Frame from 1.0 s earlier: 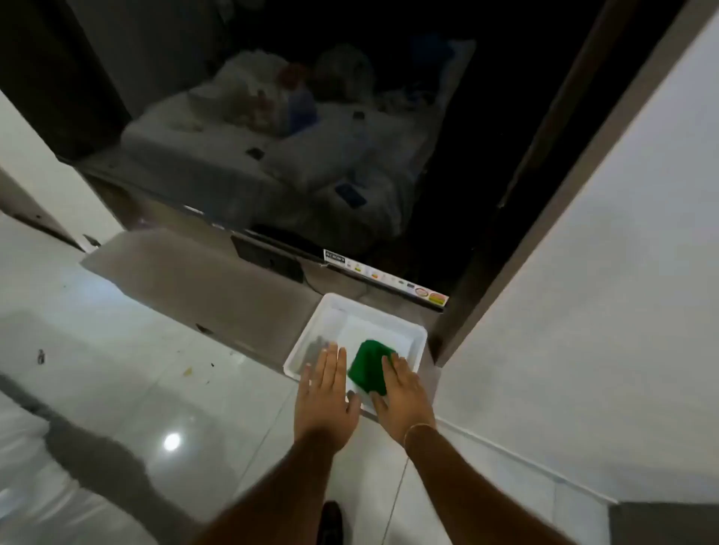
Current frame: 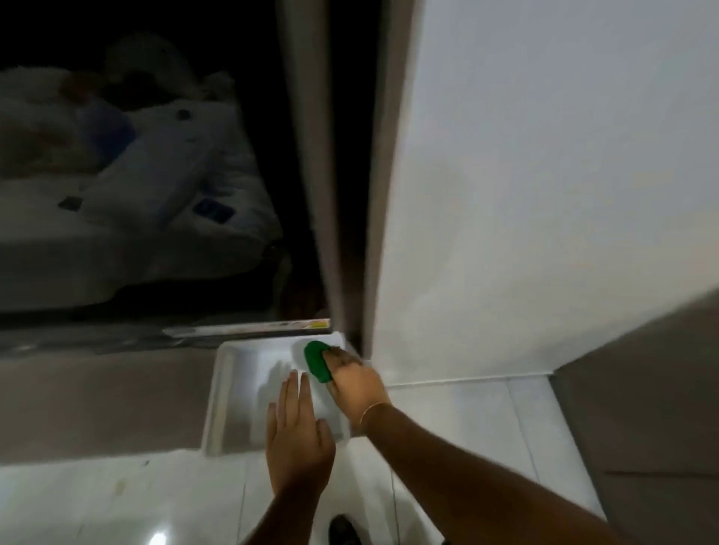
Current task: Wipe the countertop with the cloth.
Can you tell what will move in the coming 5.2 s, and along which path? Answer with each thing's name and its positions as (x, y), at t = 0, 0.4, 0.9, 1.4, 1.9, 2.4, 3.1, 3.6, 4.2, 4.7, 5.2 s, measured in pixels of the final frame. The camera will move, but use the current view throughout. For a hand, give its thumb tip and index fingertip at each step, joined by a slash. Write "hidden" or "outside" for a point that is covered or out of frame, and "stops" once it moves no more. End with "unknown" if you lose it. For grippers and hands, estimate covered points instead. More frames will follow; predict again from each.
green cloth: (319, 361) (590, 404) outside outside outside outside outside outside outside outside outside
left hand: (319, 421)/(304, 379) (549, 433)/(545, 385) outside outside outside outside outside outside outside outside outside
right hand: (331, 374)/(327, 349) (591, 432)/(599, 402) outside outside outside outside outside outside outside outside outside

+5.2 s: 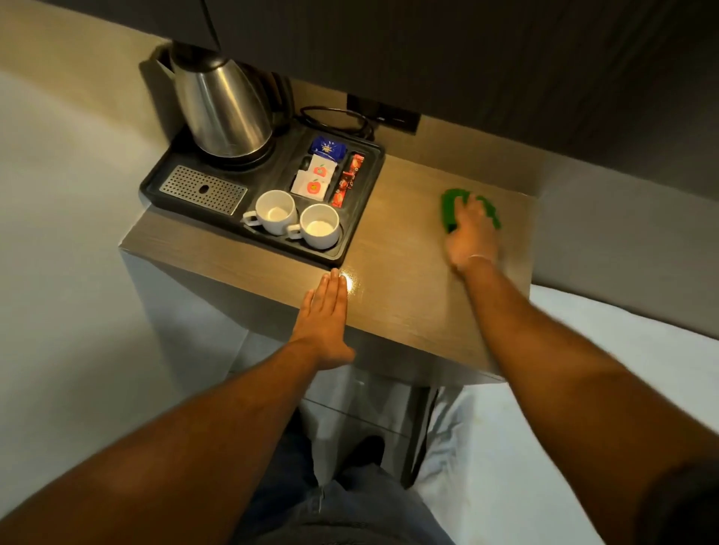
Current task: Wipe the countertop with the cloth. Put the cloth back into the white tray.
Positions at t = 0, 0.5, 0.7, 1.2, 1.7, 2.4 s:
green cloth: (469, 212) (402, 314) (355, 308) (117, 347) outside outside
left hand: (349, 349)/(340, 275) (350, 320)/(339, 275) (322, 311)/(320, 267) (102, 407)/(52, 384) outside outside
right hand: (461, 234)/(469, 198) (389, 346)/(393, 302) (350, 336)/(348, 296) (155, 369)/(124, 328) outside outside

